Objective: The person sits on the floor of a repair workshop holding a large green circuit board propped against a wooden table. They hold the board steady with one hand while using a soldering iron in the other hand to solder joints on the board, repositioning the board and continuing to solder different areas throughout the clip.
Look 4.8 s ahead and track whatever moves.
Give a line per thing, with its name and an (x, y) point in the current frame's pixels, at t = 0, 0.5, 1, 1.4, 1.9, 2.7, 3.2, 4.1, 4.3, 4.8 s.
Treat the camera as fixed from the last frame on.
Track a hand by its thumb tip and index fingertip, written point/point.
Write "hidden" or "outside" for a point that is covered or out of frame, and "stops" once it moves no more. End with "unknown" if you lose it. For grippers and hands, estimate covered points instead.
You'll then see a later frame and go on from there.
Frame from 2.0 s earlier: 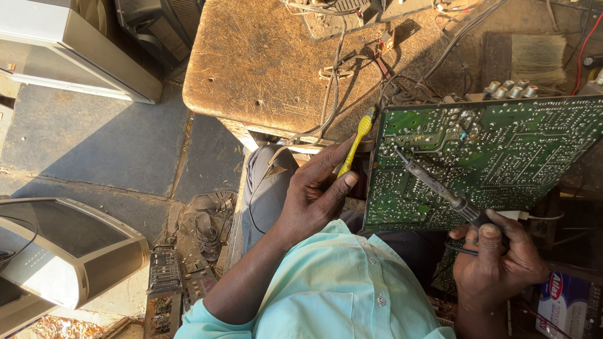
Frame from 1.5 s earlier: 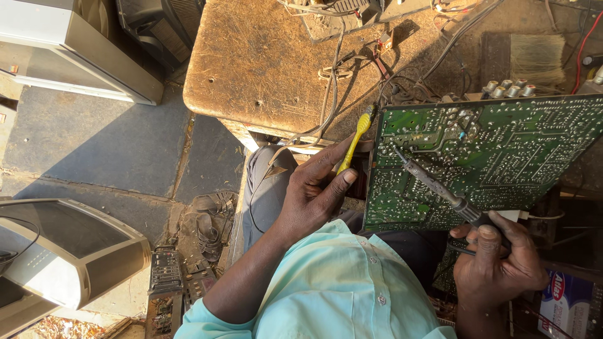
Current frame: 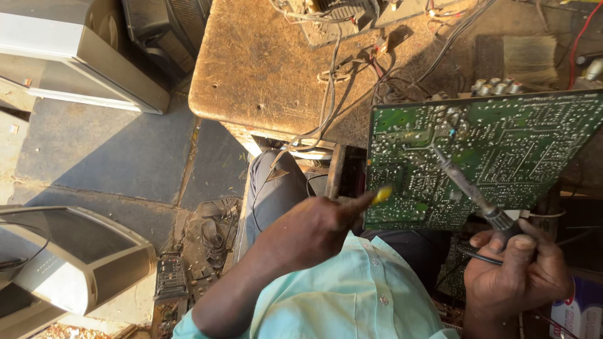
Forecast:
yellow toothbrush: (377, 198) (347, 143) (357, 142) (358, 142) (358, 141) (378, 154) (379, 201) (347, 144) (351, 142) (357, 139)
soldering iron: (479, 199) (455, 198) (453, 199) (451, 199) (452, 195) (450, 193) (529, 197) (464, 197) (460, 196) (455, 192)
left hand: (356, 226)/(381, 185) (346, 176)/(350, 143) (355, 175)/(359, 139) (356, 174)/(359, 137) (358, 173)/(359, 136) (351, 197)/(369, 157) (357, 224)/(384, 185) (346, 176)/(344, 136) (349, 177)/(348, 139) (355, 175)/(358, 136)
right hand: (525, 234)/(506, 230) (494, 224)/(485, 220) (492, 223)/(483, 219) (488, 221)/(482, 217) (491, 218)/(486, 215) (486, 208)/(482, 205) (557, 234)/(532, 233) (504, 219)/(492, 218) (500, 219)/(490, 217) (494, 215)/(486, 212)

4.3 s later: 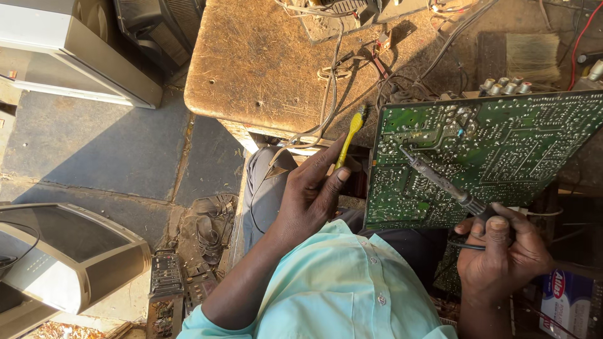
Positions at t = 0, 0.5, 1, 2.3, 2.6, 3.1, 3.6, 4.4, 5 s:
yellow toothbrush: (350, 138) (356, 136) (357, 132) (358, 145) (376, 146) (372, 176) (377, 207) (360, 134) (360, 132)
soldering iron: (457, 193) (452, 189) (455, 193) (444, 188) (440, 185) (523, 194) (482, 191) (452, 187) (453, 191)
left hand: (347, 174)/(346, 135) (354, 172)/(356, 132) (354, 168)/(355, 131) (353, 176)/(353, 140) (347, 192)/(368, 152) (341, 209)/(363, 166) (351, 228)/(379, 192) (356, 168)/(359, 131) (353, 168)/(359, 131)
right hand: (496, 216)/(487, 214) (491, 212)/(482, 209) (496, 222)/(502, 211) (475, 205)/(473, 201) (470, 202)/(469, 198) (550, 228)/(521, 229) (520, 223)/(502, 223) (490, 209)/(482, 208) (490, 214)/(493, 208)

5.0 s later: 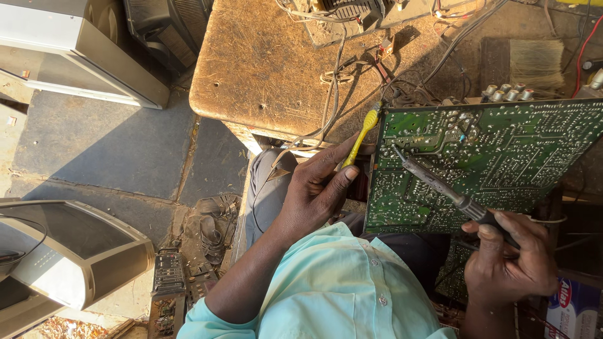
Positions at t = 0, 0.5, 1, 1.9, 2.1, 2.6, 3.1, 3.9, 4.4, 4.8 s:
yellow toothbrush: (363, 136) (362, 136) (379, 149) (384, 156) (388, 172) (346, 139) (358, 134) (361, 139) (377, 152) (384, 165)
soldering iron: (455, 196) (445, 192) (440, 191) (497, 197) (488, 195) (453, 196) (446, 193) (441, 193) (437, 192) (508, 199)
left hand: (355, 171)/(362, 135) (356, 170)/(359, 134) (350, 196)/(371, 154) (350, 216)/(375, 152) (348, 197)/(375, 147) (333, 174)/(340, 144) (348, 170)/(360, 138) (352, 172)/(354, 133) (344, 204)/(370, 155) (342, 208)/(373, 166)
right hand: (493, 220)/(495, 214) (471, 210)/(469, 206) (465, 207)/(463, 201) (532, 224)/(511, 225) (520, 223)/(500, 225) (490, 216)/(480, 213) (482, 214)/(475, 210) (472, 211)/(468, 207) (466, 209)/(462, 206) (539, 226)/(514, 227)

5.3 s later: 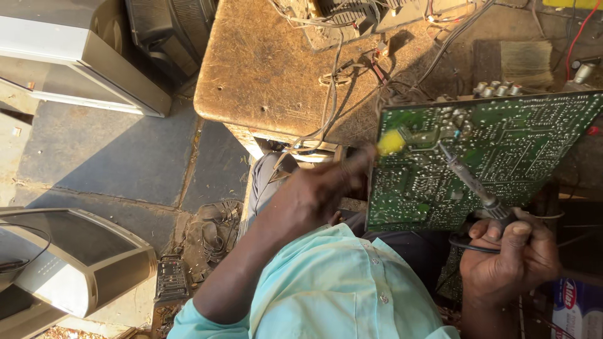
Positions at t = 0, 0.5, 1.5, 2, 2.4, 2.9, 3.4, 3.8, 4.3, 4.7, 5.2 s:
yellow toothbrush: (383, 149) (347, 142) (361, 135) (361, 135) (359, 134) (379, 151) (366, 150) (389, 166) (347, 129) (355, 128) (361, 128)
soldering iron: (483, 194) (459, 199) (448, 197) (451, 200) (445, 196) (437, 194) (503, 199) (479, 200) (452, 196) (450, 197) (447, 194)
left hand: (350, 207)/(374, 153) (337, 178)/(341, 143) (353, 174)/(360, 137) (354, 173)/(358, 136) (352, 173)/(353, 135) (346, 192)/(368, 155) (343, 190)/(366, 153) (350, 188)/(374, 149) (336, 168)/(341, 135) (349, 167)/(353, 133) (351, 168)/(358, 135)
right hand: (518, 222)/(503, 224) (495, 220)/(485, 219) (481, 218)/(477, 216) (484, 219)/(480, 216) (474, 213)/(472, 210) (467, 212)/(465, 208) (536, 231)/(514, 230) (516, 227)/(501, 227) (489, 216)/(477, 215) (485, 216)/(477, 215) (481, 213)/(477, 210)

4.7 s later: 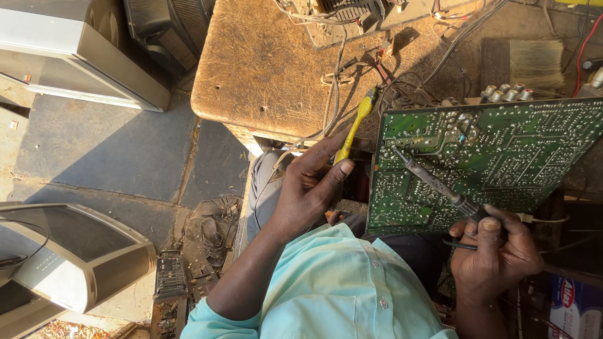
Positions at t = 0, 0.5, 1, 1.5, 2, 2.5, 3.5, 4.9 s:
yellow toothbrush: (356, 126) (363, 127) (364, 125) (376, 149) (371, 148) (391, 161) (344, 132) (353, 126)
soldering iron: (452, 196) (449, 194) (446, 191) (441, 190) (439, 189) (510, 197) (458, 200) (466, 202)
left hand: (350, 166)/(355, 131) (352, 167)/(360, 134) (355, 165)/(356, 129) (352, 184)/(364, 151) (337, 194)/(364, 147) (343, 197)/(375, 149) (344, 173)/(345, 140) (352, 167)/(351, 134)
right hand: (487, 216)/(478, 215) (483, 213)/(479, 210) (481, 207)/(476, 204) (473, 207)/(471, 203) (472, 210)/(467, 206) (547, 230)/(524, 228) (495, 224)/(487, 221) (510, 223)/(501, 221)

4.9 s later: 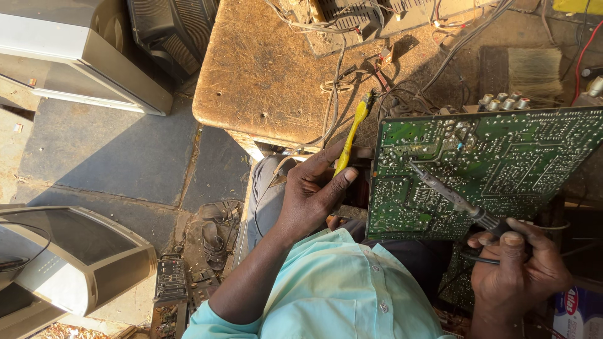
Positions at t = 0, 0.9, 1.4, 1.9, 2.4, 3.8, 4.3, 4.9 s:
yellow toothbrush: (353, 132) (354, 134) (358, 138) (361, 139) (362, 139) (384, 162) (391, 194) (347, 141)
soldering iron: (466, 208) (471, 208) (480, 207) (500, 171) (500, 166) (456, 196) (524, 209) (461, 206)
large green circuit board: (471, 173) (469, 172) (469, 171) (470, 169) (470, 169) (460, 167) stops
left hand: (352, 173)/(352, 140) (353, 177)/(351, 144) (356, 179)/(356, 146) (360, 178)/(361, 142) (362, 178)/(361, 142) (345, 207)/(371, 164) (363, 218)/(386, 176) (341, 176)/(340, 143)
right hand: (511, 230)/(501, 228) (515, 233)/(508, 230) (528, 233)/(532, 228) (567, 178)/(571, 168) (563, 169)/(569, 157) (494, 216)/(489, 211) (565, 255)/(546, 254) (500, 230)/(490, 228)

